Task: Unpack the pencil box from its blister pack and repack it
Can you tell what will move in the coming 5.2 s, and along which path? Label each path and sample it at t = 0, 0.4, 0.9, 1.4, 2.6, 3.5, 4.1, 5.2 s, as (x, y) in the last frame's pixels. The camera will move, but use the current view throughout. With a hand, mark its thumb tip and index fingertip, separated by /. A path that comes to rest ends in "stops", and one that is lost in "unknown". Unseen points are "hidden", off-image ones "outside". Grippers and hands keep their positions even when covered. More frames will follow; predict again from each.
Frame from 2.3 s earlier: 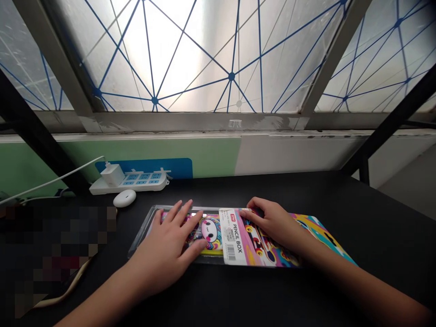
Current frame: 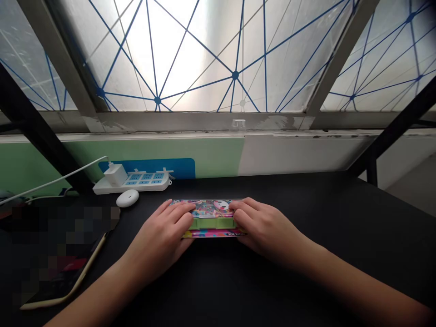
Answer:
green cartoon pencil box: (208, 216) (211, 222) (221, 220) (213, 212) hidden (185, 218) (197, 215) (209, 211)
clear plastic blister tray: (210, 219) (212, 226) (223, 222) (215, 215) hidden (186, 220) (199, 216) (211, 213)
printed cardboard backing card: (211, 233) (213, 242) (223, 223) (213, 201) (207, 217) (244, 213) (265, 214) (209, 273)
left hand: (191, 230)/(193, 229) (197, 239)/(193, 207) (194, 237)/(199, 202) (187, 221)/(187, 194) (197, 239)/(188, 200) (195, 239)/(188, 199) (191, 232)/(189, 202) (196, 217)/(194, 199)
right hand: (239, 227)/(236, 229) (243, 243)/(220, 229) (237, 216)/(236, 197) (237, 221)/(242, 202) (224, 262)/(210, 216) (237, 249)/(224, 212) (239, 226)/(216, 211) (164, 297)/(156, 264)

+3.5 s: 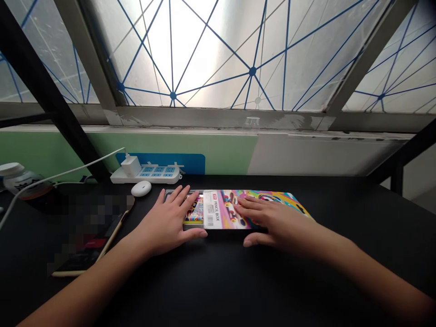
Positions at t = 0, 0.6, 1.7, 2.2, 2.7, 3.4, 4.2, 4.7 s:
green cartoon pencil box: (195, 212) (207, 209) (218, 207) (212, 206) (214, 204) (219, 198) (234, 266) (241, 273)
clear plastic blister tray: (198, 213) (210, 210) (221, 208) (213, 206) (215, 205) (222, 213) stops
printed cardboard backing card: (255, 210) (277, 212) (221, 263) (221, 259) stops
left hand: (204, 232)/(198, 193) (201, 225)/(199, 197) (206, 212)/(203, 195) (203, 211)/(199, 188) (205, 212)/(196, 187) (186, 204)/(189, 186) (179, 297)/(174, 240) (178, 297)/(170, 239)
right hand: (246, 244)/(234, 209) (248, 224)/(226, 207) (176, 281)/(168, 251) (223, 203)/(224, 201) (235, 216)/(234, 195) (248, 207)/(249, 191) (283, 300)/(267, 255) (289, 223)/(278, 222)

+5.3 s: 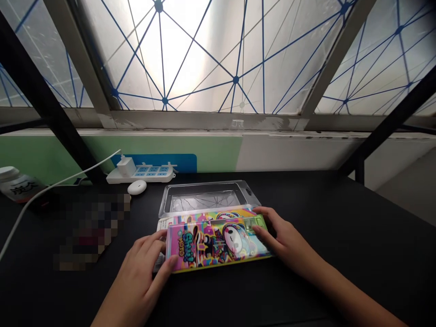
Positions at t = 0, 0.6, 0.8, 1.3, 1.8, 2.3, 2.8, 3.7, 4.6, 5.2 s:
green cartoon pencil box: (218, 243) (213, 240) (213, 239) (217, 241) (214, 240) (212, 194) (206, 196) (190, 197) (192, 210) hidden
clear plastic blister tray: (208, 197) (208, 197) (208, 197) (208, 197) (208, 197) (208, 197) (208, 197) (192, 194) (189, 208) hidden
printed cardboard backing card: (211, 218) (211, 218) (211, 218) (211, 218) (211, 218) (211, 218) (211, 218) (225, 236) (266, 218) (281, 210)
left hand: (170, 257)/(171, 248) (172, 262)/(164, 221) (171, 259)/(163, 218) (169, 260)/(168, 231) (154, 254)/(156, 216) (181, 215)/(169, 184) (187, 207)/(177, 193) (188, 199)/(185, 186) (193, 212)/(193, 195) unknown
right hand: (256, 225)/(252, 214) (209, 219)/(212, 224) (214, 213)/(213, 217) (275, 291)/(252, 225) (262, 232)/(252, 211) (253, 210)/(251, 185) (236, 203)/(231, 190) (228, 228)/(231, 218) (240, 200)/(244, 204) (252, 195)/(256, 198)

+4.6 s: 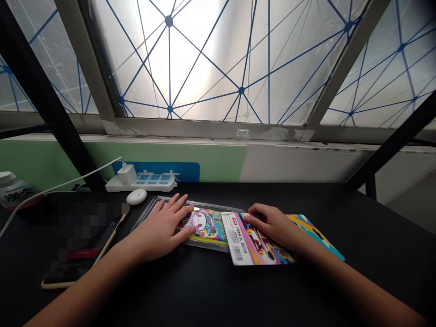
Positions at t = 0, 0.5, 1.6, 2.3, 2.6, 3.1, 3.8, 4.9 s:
green cartoon pencil box: (194, 224) hidden (222, 234) hidden hidden hidden hidden (219, 220)
clear plastic blister tray: (193, 225) hidden (222, 236) (221, 234) (221, 233) (224, 235) (224, 227) (220, 223)
printed cardboard backing card: (279, 239) (294, 230) (289, 237) (233, 232) (233, 231) (226, 233) (224, 225) (220, 236)
right hand: (247, 215)/(250, 219) (259, 209)/(263, 212) (262, 217)/(264, 219) (182, 220)/(191, 209) (233, 213)/(232, 201) (246, 210)/(245, 211) (249, 216)/(254, 205) (246, 238)/(241, 227)

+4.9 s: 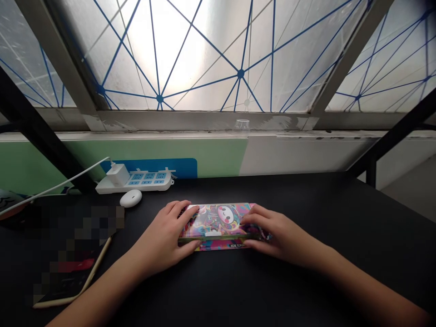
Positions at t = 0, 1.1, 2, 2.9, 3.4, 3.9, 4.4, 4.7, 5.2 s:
green cartoon pencil box: (219, 222) (222, 219) hidden hidden hidden (198, 220) (202, 219) (200, 214) (195, 207)
clear plastic blister tray: (221, 225) (230, 227) hidden (187, 228) (183, 230) (193, 230) (199, 225) (197, 222) (190, 220)
printed cardboard backing card: (221, 242) (230, 211) (222, 226) (241, 221) (245, 223) (260, 221) (260, 220) (275, 218) (290, 231)
left hand: (196, 239)/(199, 210) (196, 227)/(201, 200) (206, 241)/(197, 204) (207, 242)/(195, 204) (207, 241)/(195, 204) (208, 240)/(195, 205) (204, 237)/(206, 209) (185, 231)/(191, 205) (184, 221)/(186, 198)
right hand: (249, 240)/(243, 228) (258, 230)/(258, 206) (241, 259)/(226, 218) (262, 241)/(251, 215) (241, 262)/(227, 217) (241, 245)/(235, 211) (228, 233)/(214, 216) (246, 223)/(228, 211) (268, 226)/(241, 213)

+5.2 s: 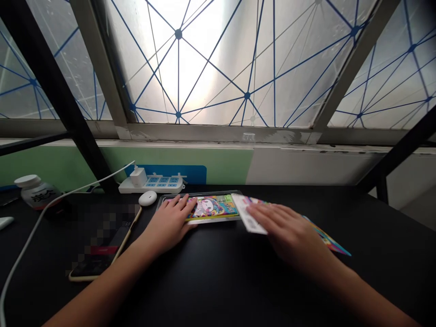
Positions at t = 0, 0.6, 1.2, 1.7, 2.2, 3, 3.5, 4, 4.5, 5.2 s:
green cartoon pencil box: (204, 208) (218, 210) (219, 209) (214, 210) (214, 210) (214, 206) (230, 264) (229, 264) (231, 269) (229, 274)
clear plastic blister tray: (204, 209) (223, 209) (225, 208) (217, 205) (215, 205) (226, 222) stops
printed cardboard backing card: (286, 222) (223, 252) stops
left hand: (194, 220)/(196, 200) (206, 221)/(207, 206) (207, 221)/(208, 206) (204, 217)/(202, 205) (198, 211)/(195, 194) (192, 211)/(191, 192) (181, 280)/(204, 269) (183, 288)/(179, 238) (186, 293)/(176, 241) (190, 293)/(180, 242)
right hand: (271, 226)/(247, 213) (180, 295)/(174, 257) (178, 288)/(179, 265) (229, 211)/(229, 199) (229, 215)/(232, 200) (245, 206)/(237, 209) (294, 297)/(275, 273) (275, 295)/(259, 256) (287, 268)/(269, 248) (249, 251)/(247, 243)

